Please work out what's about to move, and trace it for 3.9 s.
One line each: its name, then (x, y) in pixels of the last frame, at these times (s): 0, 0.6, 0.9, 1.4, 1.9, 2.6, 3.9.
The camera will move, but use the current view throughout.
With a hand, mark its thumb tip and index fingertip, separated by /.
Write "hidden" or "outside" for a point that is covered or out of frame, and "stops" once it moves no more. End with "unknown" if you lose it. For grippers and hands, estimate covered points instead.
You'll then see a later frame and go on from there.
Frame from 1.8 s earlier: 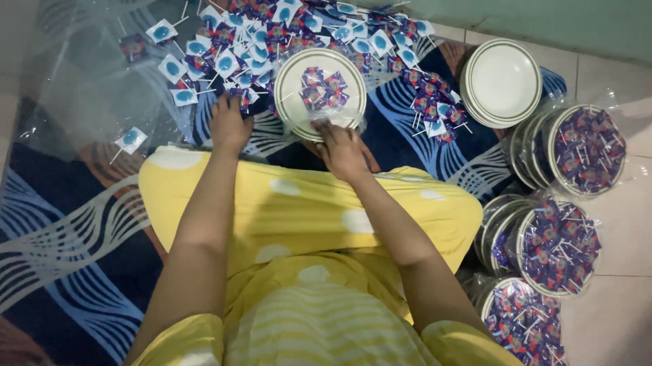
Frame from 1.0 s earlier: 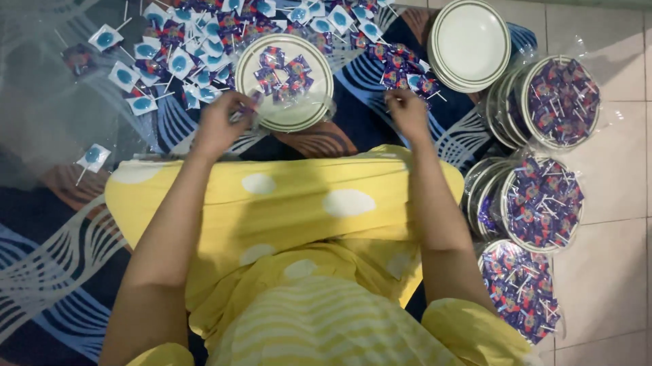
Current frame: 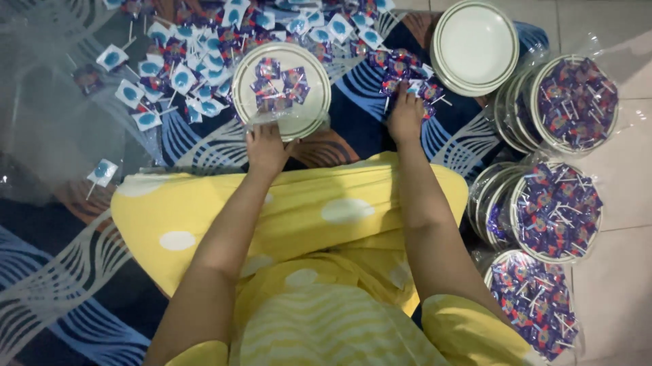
purple wrapped lollipop: hidden (399, 105) (386, 103) (291, 132) (292, 120) hidden hidden
blue and purple wrapped lollipop: (147, 119) (147, 119) (147, 119) (155, 123) (162, 122) (273, 139) (274, 119)
blue and purple wrapped lollipop: hidden hidden (361, 82) (361, 82) (361, 82) (361, 82) (361, 99)
left hand: (298, 142)/(274, 125) (247, 120)/(244, 122) (171, 133)/(162, 128) (191, 139)/(179, 124) (184, 128)/(178, 120) (271, 140)/(273, 135) (287, 138)/(284, 122)
right hand: (394, 114)/(402, 86) (393, 112)/(400, 104) (388, 109)/(390, 96) (299, 138)/(294, 129) (281, 137)/(288, 125) (371, 110)/(366, 107) (358, 109)/(362, 97)

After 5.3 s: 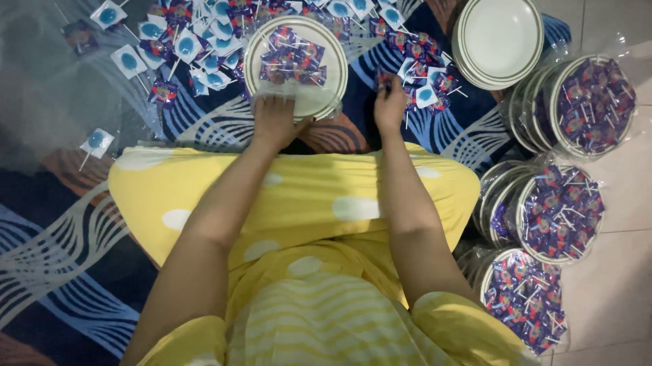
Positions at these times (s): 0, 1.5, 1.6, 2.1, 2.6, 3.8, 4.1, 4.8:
blue and purple wrapped lollipop: (385, 80) (304, 100) (306, 100) hidden hidden hidden hidden hidden
purple wrapped lollipop: (163, 93) (167, 87) (175, 91) (292, 103) (281, 98) hidden hidden hidden
purple wrapped lollipop: hidden (408, 100) (408, 100) (413, 104) (411, 101) (294, 110) (299, 105) (298, 111)
clear plastic bag: (295, 71) (299, 74) (298, 75) (299, 77) (300, 77) (300, 80) (296, 78) (295, 86)
left hand: (313, 118)/(290, 98) (183, 106)/(178, 97) (181, 101)/(176, 90) (303, 127)/(306, 124) (307, 132)/(290, 106) (242, 108)/(234, 100) (233, 107)/(228, 84) (223, 104)/(219, 85)
right hand: (381, 86)/(382, 78) (288, 111)/(298, 104) (292, 115)/(298, 105) (400, 104)/(396, 94) (410, 104)/(413, 95) (294, 130)/(295, 114) (300, 129)/(303, 108) (353, 127)/(348, 120)

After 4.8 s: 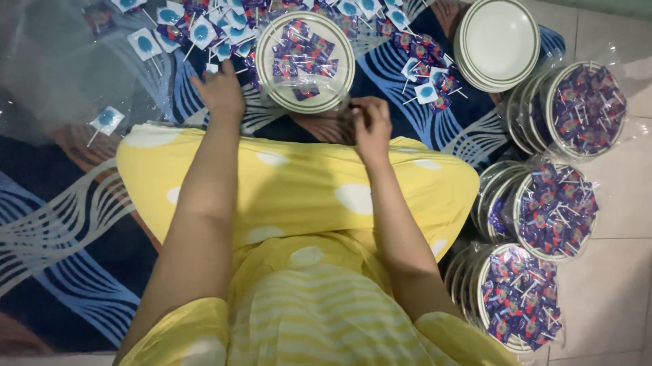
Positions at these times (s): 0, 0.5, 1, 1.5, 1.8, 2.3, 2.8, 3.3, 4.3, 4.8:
blue and purple wrapped lollipop: (225, 67) (312, 93) (300, 90) (298, 90) hidden hidden hidden hidden hidden hidden
blue and purple wrapped lollipop: (426, 93) (426, 93) (426, 90) (385, 96) (341, 116) (308, 104) (312, 96) (307, 97) hidden hidden
blue and purple wrapped lollipop: (211, 70) (211, 76) (211, 76) (211, 76) (211, 76) (205, 75) (215, 85) (226, 94) (284, 92) (291, 89)
left hand: (231, 86)/(229, 68) (313, 110)/(319, 101) (311, 116)/(311, 97) (311, 127)/(309, 105) (270, 84)/(269, 85) (219, 98)/(205, 76) (208, 80)/(203, 70) (219, 88)/(232, 89) (291, 109)/(290, 108) (290, 107)/(290, 99)
right hand: (358, 109)/(353, 103) (453, 85)/(452, 74) (399, 105)/(412, 86) (379, 99)/(380, 90) (341, 118)/(339, 110) (307, 119)/(304, 107) (306, 134)/(310, 103) (311, 118)/(307, 106) (349, 106)/(345, 98) (441, 90)/(438, 85)

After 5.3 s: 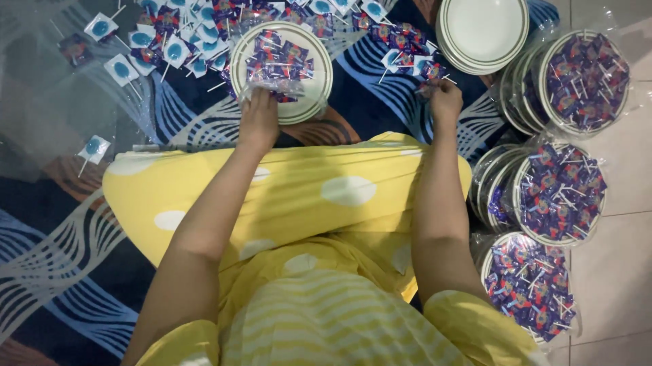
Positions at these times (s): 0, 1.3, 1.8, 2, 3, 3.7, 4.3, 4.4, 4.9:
purple wrapped lollipop: (428, 89) (280, 106) (295, 98) hidden hidden hidden hidden hidden hidden
purple wrapped lollipop: hidden hidden hidden hidden (182, 59) (304, 97) (305, 102) (306, 101) hidden
blue and purple wrapped lollipop: hidden (391, 60) (391, 60) (391, 60) (391, 60) (391, 60) (394, 56) (394, 59) (325, 115)
clear plastic bag: (281, 74) (277, 78) (285, 81) (285, 80) (290, 82) stops
left hand: (271, 111)/(274, 102) (259, 121)/(259, 92) (266, 132)/(282, 113) (264, 132)/(278, 117) (199, 71)/(176, 55) (310, 119)/(306, 97) (307, 125)/(309, 112) (295, 117)/(296, 108) (192, 82)/(186, 79)
right hand: (432, 87)/(432, 81) (286, 129)/(286, 114) (301, 112)/(308, 92) (291, 108)/(306, 97) (368, 84)/(368, 78) (375, 86)/(374, 81) (378, 75)/(384, 64) (384, 75)/(384, 64) (355, 125)/(344, 114)

